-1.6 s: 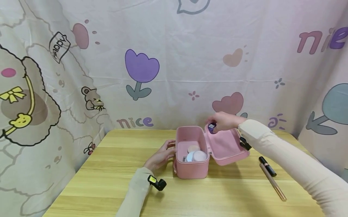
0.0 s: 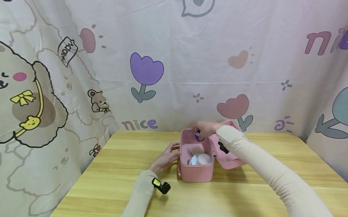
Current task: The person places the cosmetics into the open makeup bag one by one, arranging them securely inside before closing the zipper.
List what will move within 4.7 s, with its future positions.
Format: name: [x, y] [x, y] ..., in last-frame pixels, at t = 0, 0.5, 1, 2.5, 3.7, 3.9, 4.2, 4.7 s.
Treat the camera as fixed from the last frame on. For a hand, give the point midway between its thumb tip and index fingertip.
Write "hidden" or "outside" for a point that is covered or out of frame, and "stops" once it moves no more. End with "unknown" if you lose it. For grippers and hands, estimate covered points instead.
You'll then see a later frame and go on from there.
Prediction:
small purple cosmetic bottle: [198, 136] [196, 137] [192, 146] stops
right hand: [193, 137] [191, 138] [194, 139] [201, 127] [249, 118] [260, 124] [264, 134] [267, 141]

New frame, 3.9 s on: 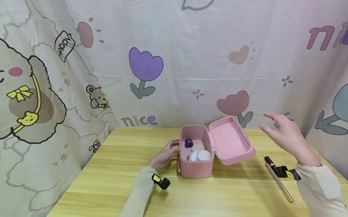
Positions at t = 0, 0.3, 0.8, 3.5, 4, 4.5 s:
brown makeup pencil with gold end: [279, 183] [279, 183] [279, 183] hidden [278, 173] [278, 164]
right hand: [261, 121] [264, 130] [267, 138] unknown

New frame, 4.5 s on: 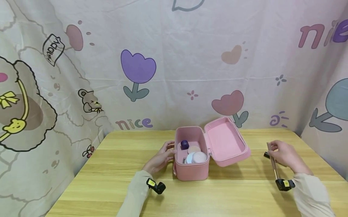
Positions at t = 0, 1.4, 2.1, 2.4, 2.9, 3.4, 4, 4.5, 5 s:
brown makeup pencil with gold end: [273, 164] [271, 143] [272, 137] [272, 135] [267, 135] [263, 132] [258, 127] [249, 126] [239, 127]
right hand: [269, 149] [272, 133] [273, 129] [275, 127] [269, 127] [263, 123] [258, 118] [249, 116] [238, 116]

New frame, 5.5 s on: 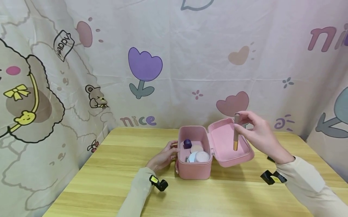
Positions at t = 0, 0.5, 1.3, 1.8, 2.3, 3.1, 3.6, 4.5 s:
brown makeup pencil with gold end: [237, 132] [228, 134] [215, 133] [203, 135] [193, 137] [185, 146] [184, 147] [181, 152]
right hand: [233, 121] [225, 124] [211, 123] [198, 124] [187, 126] [179, 134] [178, 135] [176, 149]

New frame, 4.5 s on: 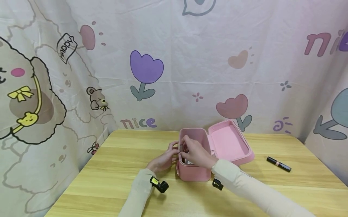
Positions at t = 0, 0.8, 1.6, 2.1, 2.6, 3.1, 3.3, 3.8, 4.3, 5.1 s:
right hand: [177, 151] [179, 149] [183, 146] [183, 144] [190, 138] [214, 123] [237, 116] [290, 116] [281, 132] [273, 151]

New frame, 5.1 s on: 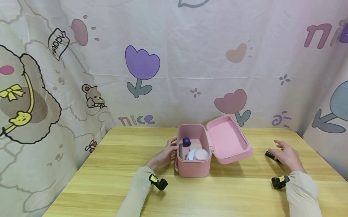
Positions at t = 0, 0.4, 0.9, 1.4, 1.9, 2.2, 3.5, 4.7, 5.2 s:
black cosmetic tube: [273, 157] [273, 157] [273, 157] [274, 157] [275, 158] [275, 158] [279, 153] [281, 146] [279, 141]
right hand: [271, 146] [270, 149] [269, 153] [270, 154] [271, 156] [271, 156] [276, 148] [278, 139] [275, 135]

